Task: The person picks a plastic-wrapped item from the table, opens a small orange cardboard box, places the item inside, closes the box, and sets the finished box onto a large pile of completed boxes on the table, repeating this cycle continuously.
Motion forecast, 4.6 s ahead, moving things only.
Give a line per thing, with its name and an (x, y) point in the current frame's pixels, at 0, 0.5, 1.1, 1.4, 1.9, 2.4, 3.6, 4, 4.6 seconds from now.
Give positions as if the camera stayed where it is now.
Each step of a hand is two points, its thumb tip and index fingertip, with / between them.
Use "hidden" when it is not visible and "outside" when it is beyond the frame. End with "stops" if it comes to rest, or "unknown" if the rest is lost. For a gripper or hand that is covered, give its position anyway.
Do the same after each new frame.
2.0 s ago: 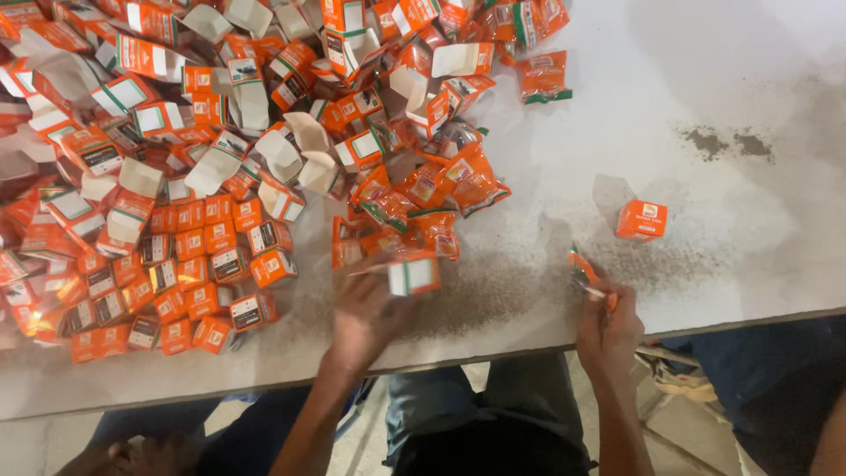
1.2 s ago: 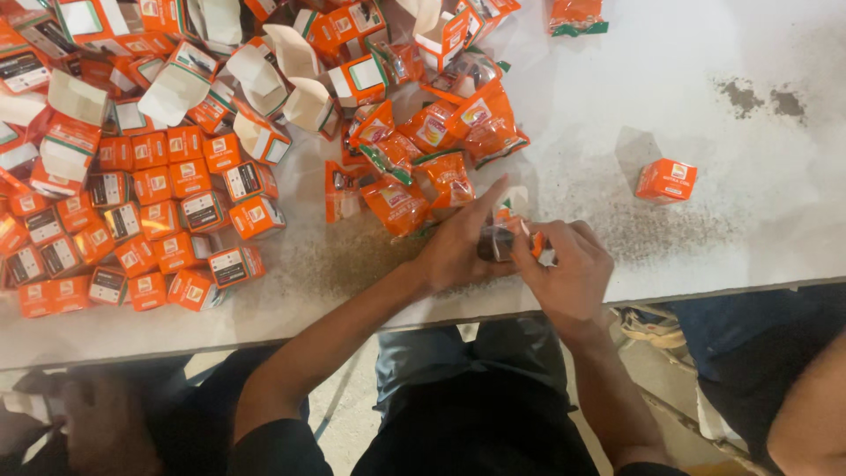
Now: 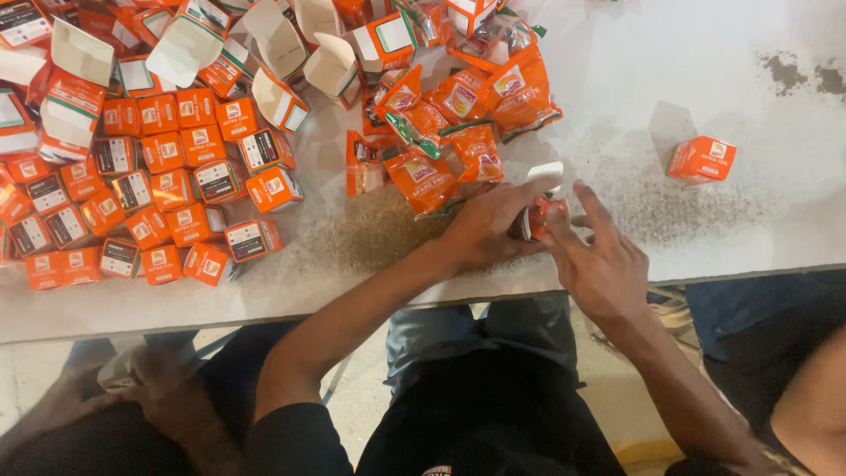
small orange cardboard box: (539, 216) (531, 215) (542, 223) (533, 225) (528, 226) (523, 218) (595, 144) stops
small orange cardboard box: (332, 70) (332, 70) (332, 70) (332, 70) (332, 70) (332, 70) (320, 83) (498, 237) (503, 237)
orange plastic-wrapped packet: (423, 180) (423, 180) (423, 180) (423, 180) (423, 180) (423, 180) (560, 269) (570, 249) (509, 255)
left hand: (542, 252)/(556, 177) (536, 242)/(528, 190) (520, 250)/(537, 205) (515, 254)/(532, 223) (503, 236)/(520, 226) (513, 235)/(516, 225) (352, 104)/(335, 84) (511, 260)/(508, 208) (511, 271)/(500, 190)
right hand: (541, 239)/(546, 211) (521, 255)/(541, 205) (521, 248)/(538, 216) (534, 248)/(535, 231) (529, 248)/(547, 242) (536, 230)/(540, 219) (548, 246)/(552, 230) (551, 265)/(596, 217) (498, 256)/(506, 237)

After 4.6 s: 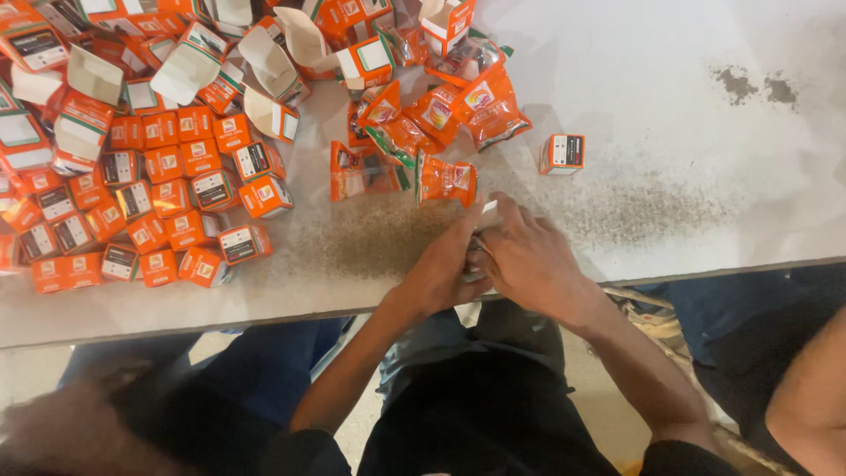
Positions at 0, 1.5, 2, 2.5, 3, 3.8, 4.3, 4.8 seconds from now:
small orange cardboard box: (481, 241) (491, 243) (495, 247) (492, 247) (497, 248) (502, 254) (509, 258) (495, 250)
orange plastic-wrapped packet: (481, 254) (588, 253) (539, 297) (512, 259) (538, 256) (503, 252) (511, 259) (495, 252)
left hand: (494, 276)/(479, 198) (504, 272)/(491, 200) (509, 272)/(501, 196) (504, 272)/(519, 198) (500, 274)/(514, 197) (521, 278)/(514, 193) (520, 285)/(515, 198) (512, 270)/(508, 195)
right hand: (480, 261)/(487, 243) (620, 235)/(594, 246) (531, 259)/(527, 265) (505, 272)/(519, 245) (552, 247)/(560, 222) (515, 263)/(509, 233) (539, 278)/(518, 241) (508, 254)/(507, 243)

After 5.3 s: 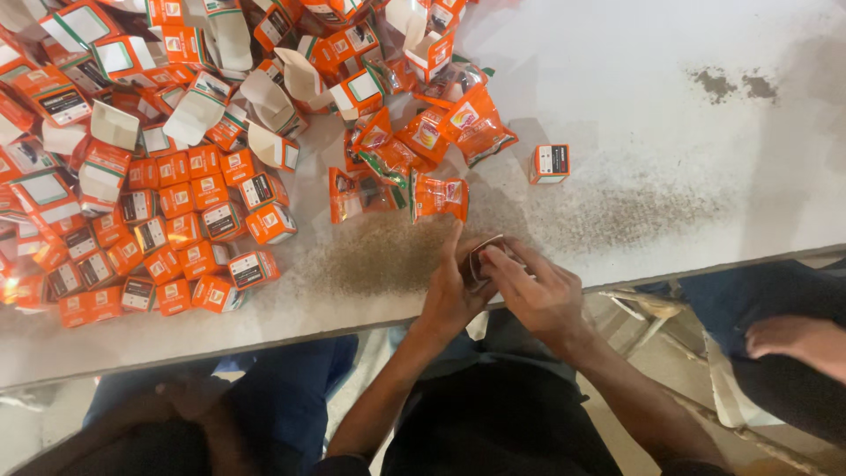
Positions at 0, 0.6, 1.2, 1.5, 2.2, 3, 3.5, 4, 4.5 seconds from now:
small orange cardboard box: (484, 262) (481, 255) (480, 203) (480, 220) (479, 223) (482, 222) (491, 214) (507, 204) (505, 204)
left hand: (507, 278)/(460, 223) (480, 279)/(460, 246) (463, 226)/(475, 194) (465, 235)/(474, 222) (468, 240)/(472, 228) (475, 231)/(476, 220) (477, 239)/(491, 222) (489, 238)/(506, 220) (488, 240)/(507, 222)
right hand: (493, 272)/(489, 249) (474, 286)/(491, 236) (486, 234)/(479, 206) (497, 236)/(490, 222) (492, 236)/(487, 223) (497, 228)/(489, 218) (566, 265)/(564, 233) (606, 336)/(597, 323) (599, 351)/(596, 339)

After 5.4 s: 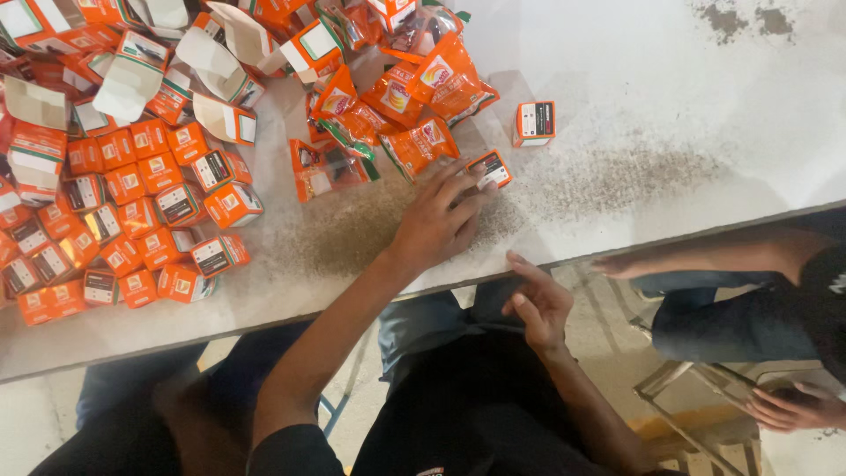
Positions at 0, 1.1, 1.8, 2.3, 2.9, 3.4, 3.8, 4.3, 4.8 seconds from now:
small orange cardboard box: (489, 172) (544, 148) stops
small orange cardboard box: (247, 40) (228, 29) (472, 213) (490, 215) (495, 217) (508, 202) (503, 197) (497, 198) (496, 204)
orange plastic-wrapped packet: (420, 145) (433, 140) (509, 241) (553, 231) (508, 223) (514, 213) (509, 193) (499, 198) (492, 207)
left hand: (473, 211)/(493, 190) (286, 58)/(277, 43) (462, 214)/(448, 171) (507, 222)/(472, 152) (508, 226)/(498, 165) (517, 226)/(507, 172) (521, 225)/(518, 164) (509, 223)/(511, 162) (503, 227)/(496, 183)
right hand: (516, 292)/(516, 264) (444, 169)/(428, 134) (528, 246)/(523, 204) (560, 225)/(568, 198) (513, 235)/(527, 197) (516, 220)/(519, 184) (505, 192)/(521, 167) (512, 222)/(512, 169) (495, 195)/(505, 189)

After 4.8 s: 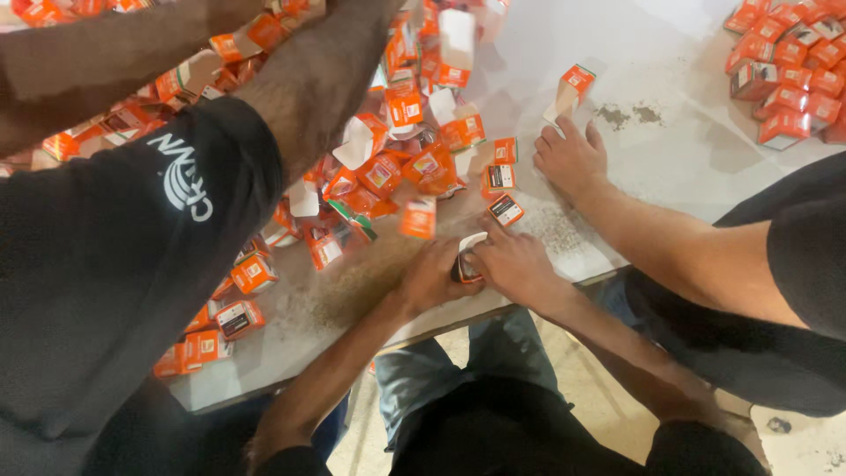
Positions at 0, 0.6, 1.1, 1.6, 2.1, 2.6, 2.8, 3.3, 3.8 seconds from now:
small orange cardboard box: (471, 262) (468, 253) (468, 262) (465, 260) (464, 270) (465, 267) (468, 265) (530, 220) (530, 220)
small orange cardboard box: hidden (403, 221) (403, 221) (403, 221) (403, 221) (403, 221) (403, 221) (401, 251) (419, 270)
orange plastic-wrapped packet: (431, 169) (431, 169) (431, 169) (431, 169) (431, 169) (431, 169) (431, 169) (431, 169) (456, 173)
left hand: (482, 286)/(470, 250) (475, 280)/(457, 235) (464, 289)/(465, 259) (462, 279)/(456, 260) (463, 290)/(459, 273) (466, 294)/(460, 280) (452, 295)/(462, 278) (381, 277)/(382, 254) (430, 285)/(407, 241)
right hand: (471, 259)/(479, 254) (462, 297)/(467, 255) (467, 286)/(468, 259) (476, 279)/(469, 259) (476, 285)/(474, 263) (480, 289)/(471, 273) (476, 287)/(473, 272) (433, 242)/(423, 209) (453, 195)/(468, 163)

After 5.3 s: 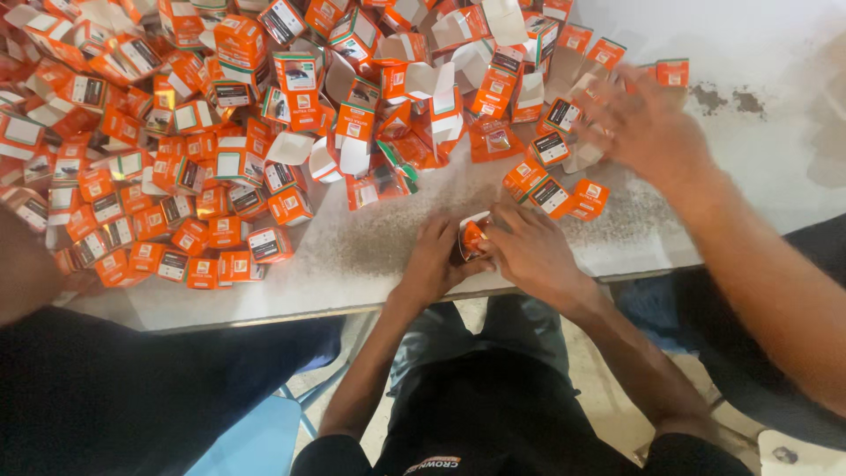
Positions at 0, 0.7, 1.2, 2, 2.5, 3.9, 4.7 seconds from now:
orange plastic-wrapped packet: (473, 238) (481, 250) (477, 240) (473, 241) (470, 243) (476, 248) (460, 262)
left hand: (490, 271)/(469, 232) (477, 272)/(470, 227) (473, 263)/(458, 222) (467, 255)/(459, 219) (464, 256)/(453, 221) (470, 262)/(458, 224) (455, 273)/(437, 236)
right hand: (489, 247)/(487, 228) (472, 273)/(490, 240) (469, 276)/(480, 233) (659, 332)/(668, 314) (650, 333)/(663, 342) (478, 391)/(481, 330) (676, 381)/(683, 424)

